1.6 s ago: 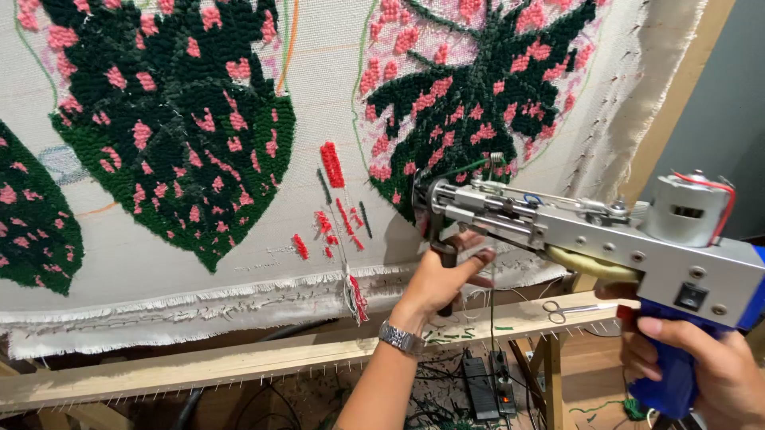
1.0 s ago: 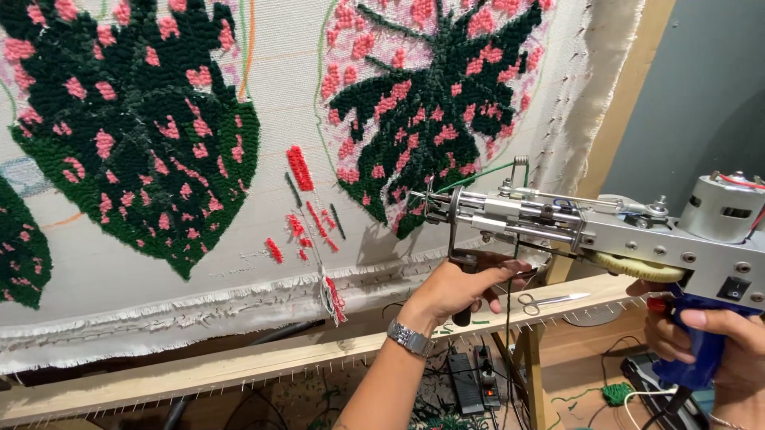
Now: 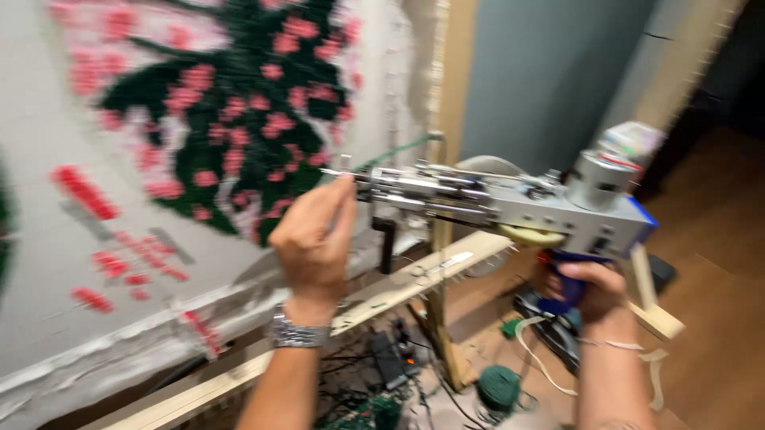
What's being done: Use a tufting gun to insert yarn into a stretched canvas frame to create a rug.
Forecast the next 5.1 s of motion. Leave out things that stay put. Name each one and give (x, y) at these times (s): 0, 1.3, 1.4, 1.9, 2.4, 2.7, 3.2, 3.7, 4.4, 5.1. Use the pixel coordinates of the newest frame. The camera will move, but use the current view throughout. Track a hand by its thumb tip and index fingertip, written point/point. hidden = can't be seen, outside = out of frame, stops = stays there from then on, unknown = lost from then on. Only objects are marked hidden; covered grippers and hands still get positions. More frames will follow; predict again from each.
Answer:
silver and blue tufting gun: (514, 215) (479, 220) (476, 218) (463, 223) (434, 219) (409, 218) (433, 221) (440, 219) (443, 215) (451, 213)
left hand: (349, 192)/(343, 177) (387, 251)/(376, 232) (392, 250)/(391, 239) (395, 263)/(403, 252) (372, 262)/(382, 249) (359, 257)/(364, 247) (380, 257)/(386, 248) (381, 256)/(387, 249) (374, 254)/(386, 246) (387, 256)/(400, 252)
right hand: (573, 272)/(547, 256) (549, 266)/(517, 258) (547, 267)/(515, 260) (538, 270)/(504, 266) (514, 261)/(499, 261) (494, 257)/(473, 249) (515, 267)/(493, 257) (517, 263)/(500, 264) (516, 260)/(484, 251) (522, 255)/(487, 250)

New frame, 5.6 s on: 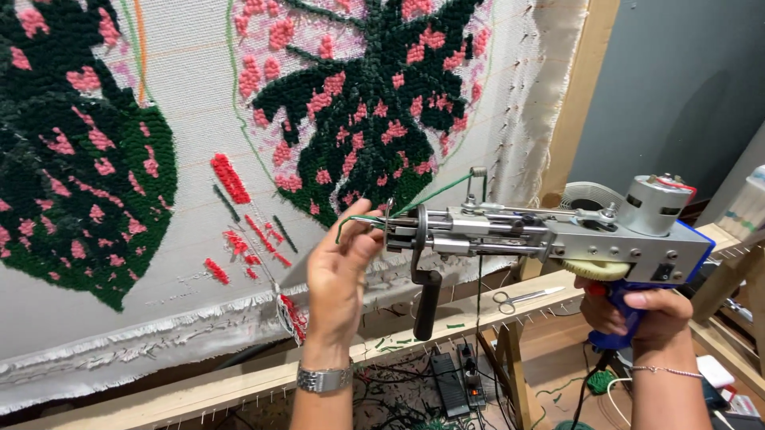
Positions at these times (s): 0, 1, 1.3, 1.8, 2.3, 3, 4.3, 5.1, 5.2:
silver and blue tufting gun: (568, 242) (566, 247) (553, 235) (540, 239) (543, 241) (539, 252) (540, 247) (525, 248) (513, 245)
left hand: (374, 242)/(374, 208) (394, 267)/(409, 278) (463, 286)/(458, 253) (464, 281)/(466, 259) (456, 281)/(441, 250) (453, 290)/(461, 288) (447, 296)/(455, 286) (429, 277)/(432, 284) (428, 285)/(427, 280)
right hand: (640, 297)/(590, 260) (638, 305)/(581, 288) (627, 296)/(574, 275) (615, 298)/(573, 290) (620, 299)/(567, 281) (624, 311)/(572, 290) (624, 305)/(579, 288) (609, 315)/(585, 285) (596, 314)/(580, 297)

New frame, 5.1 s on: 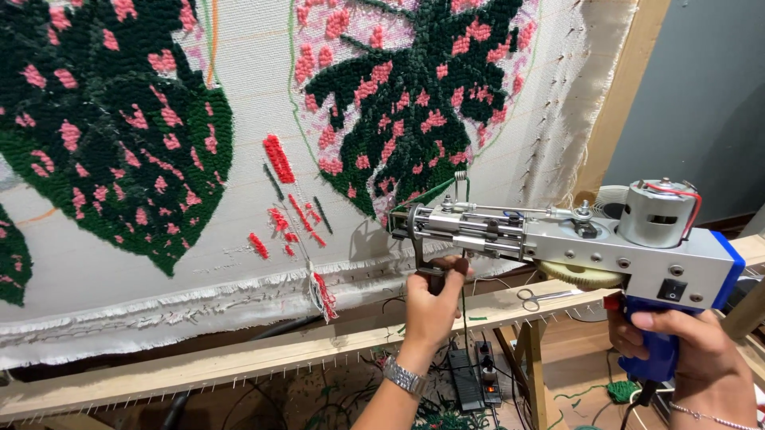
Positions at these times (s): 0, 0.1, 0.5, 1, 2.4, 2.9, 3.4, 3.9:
silver and blue tufting gun: (562, 245) (549, 242) (543, 251) (538, 249) (507, 286) (507, 284) (514, 268) (524, 256)
left hand: (462, 267)/(464, 274) (461, 274)/(459, 269) (460, 278)/(452, 277) (455, 275)/(447, 274) (415, 274)/(424, 275) (415, 271)/(423, 273) (418, 262)/(418, 277) (423, 254)/(429, 254)
right hand: (646, 319)/(622, 288) (632, 317)/(615, 300) (620, 323)/(602, 309) (608, 321)/(596, 307) (519, 364)/(526, 354) (522, 358)/(528, 352) (529, 345)/(538, 337) (547, 337)/(553, 332)

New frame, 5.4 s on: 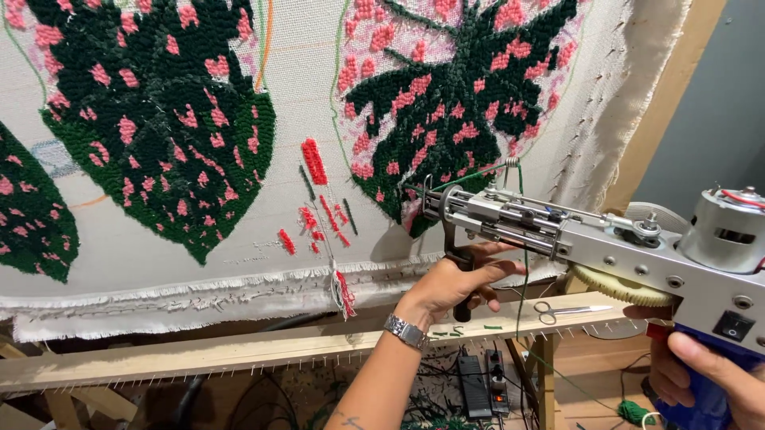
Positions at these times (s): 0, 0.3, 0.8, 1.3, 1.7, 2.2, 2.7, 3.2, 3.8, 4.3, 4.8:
silver and blue tufting gun: (604, 253) (622, 253) (609, 256) (604, 257) (585, 255) (581, 255) (576, 254) (561, 249) (538, 247) (549, 241) (559, 228)
left hand: (502, 265)/(511, 248) (513, 274)/(531, 269) (512, 284)/(523, 286) (501, 282)/(515, 284) (475, 288)/(493, 289) (490, 280)/(483, 294) (487, 274)/(492, 277) (481, 258)/(484, 270) (458, 238)/(465, 240) (467, 243)/(469, 249) (466, 234)/(472, 231)
right hand: (675, 340)/(642, 323) (701, 340)/(656, 332) (684, 331)/(651, 333) (677, 329)/(634, 322) (648, 330)/(621, 317) (646, 335)/(624, 322) (643, 336)/(632, 322) (609, 334)/(608, 326) (561, 315)/(566, 312) (579, 310)/(581, 306) (589, 295)/(592, 296)

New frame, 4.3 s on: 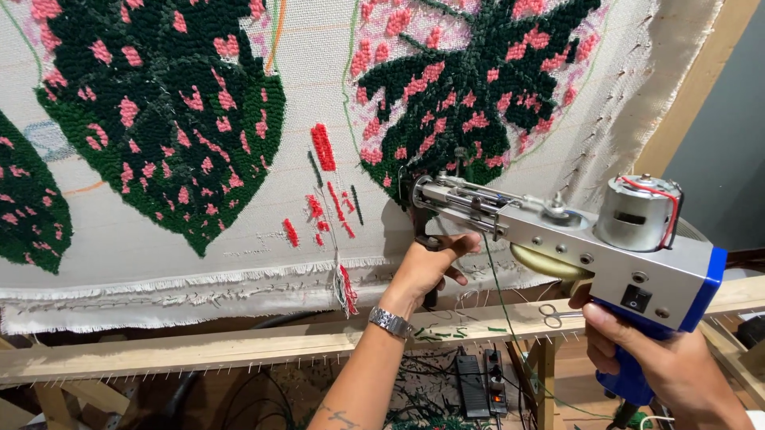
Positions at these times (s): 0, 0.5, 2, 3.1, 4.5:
silver and blue tufting gun: (559, 239) (570, 226) (621, 245) (603, 246) (620, 249)
left hand: (474, 239)/(475, 245) (474, 229)/(479, 226) (489, 287)/(501, 293) (499, 274)/(512, 278) (508, 275)/(518, 281)
right hand: (589, 310)/(590, 305) (600, 295)/(602, 295) (705, 327)/(640, 308) (682, 323)/(634, 314) (700, 324)/(643, 316)

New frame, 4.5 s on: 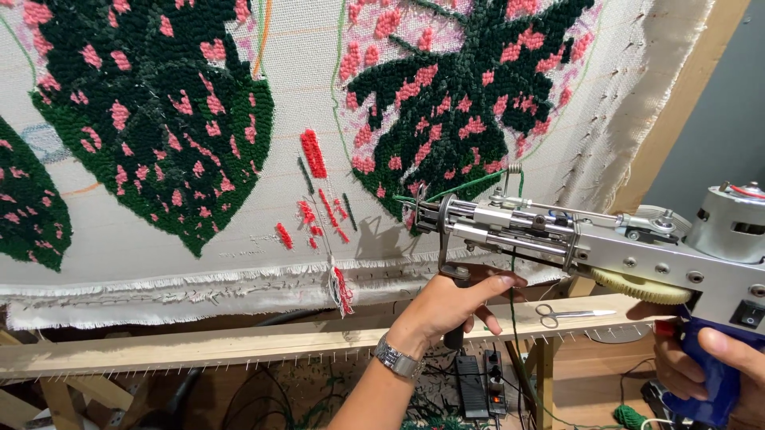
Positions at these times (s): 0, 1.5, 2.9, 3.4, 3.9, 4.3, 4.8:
silver and blue tufting gun: (622, 253) (594, 252) (532, 283) (538, 271) (546, 251) (601, 247) (638, 239)
left hand: (506, 279)/(517, 285) (495, 291)/(497, 297) (450, 253)/(453, 254) (444, 246)/(453, 245) (444, 233)/(451, 222) (495, 264)/(512, 250) (520, 271)/(545, 267)
right hand: (705, 330)/(647, 322) (671, 327)/(631, 309) (547, 363)/(558, 346) (552, 353)/(562, 337) (561, 334)/(568, 320) (690, 346)/(631, 318) (757, 354)/(666, 315)

